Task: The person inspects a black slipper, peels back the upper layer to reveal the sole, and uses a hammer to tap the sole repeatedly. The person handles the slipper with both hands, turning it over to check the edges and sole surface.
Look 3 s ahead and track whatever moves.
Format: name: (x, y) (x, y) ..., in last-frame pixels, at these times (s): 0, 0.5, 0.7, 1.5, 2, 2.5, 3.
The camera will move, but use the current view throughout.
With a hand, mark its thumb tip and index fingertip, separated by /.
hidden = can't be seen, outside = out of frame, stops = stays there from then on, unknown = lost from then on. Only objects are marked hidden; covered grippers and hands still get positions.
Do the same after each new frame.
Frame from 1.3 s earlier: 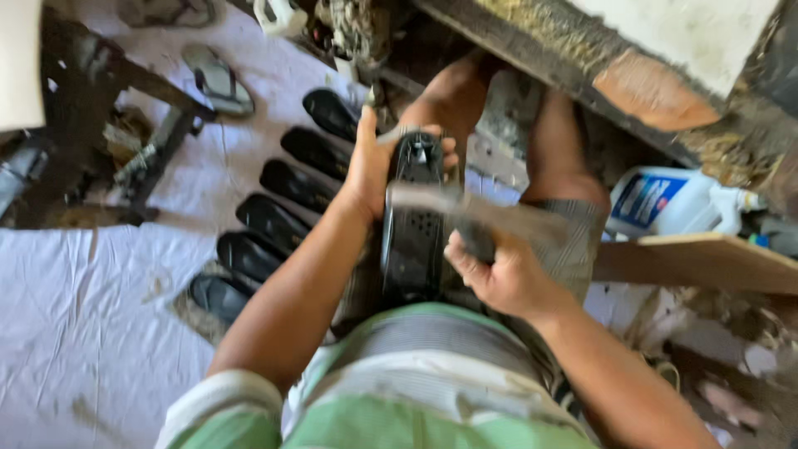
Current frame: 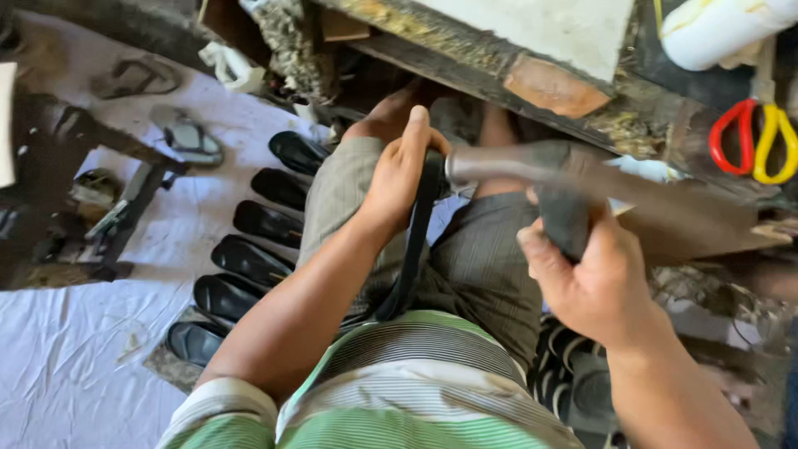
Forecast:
black slipper: (414, 237) (416, 254) (424, 255) (434, 268) (423, 273) (382, 267) (343, 244)
cobbler's hammer with black handle: (561, 185) (520, 273) (771, 216) (685, 229) (623, 258) (502, 231) (427, 216)
left hand: (418, 126)/(447, 165) (426, 134)/(453, 174) (484, 230)/(470, 163) (457, 275)/(471, 218) (452, 292)/(462, 259) (390, 248)/(407, 211) (330, 211)/(338, 166)
right hand: (493, 248)/(513, 228) (502, 280)/(504, 250) (648, 259)/(642, 237) (602, 305)/(600, 265) (559, 308)/(567, 288) (479, 276)/(477, 249) (415, 261)/(408, 251)

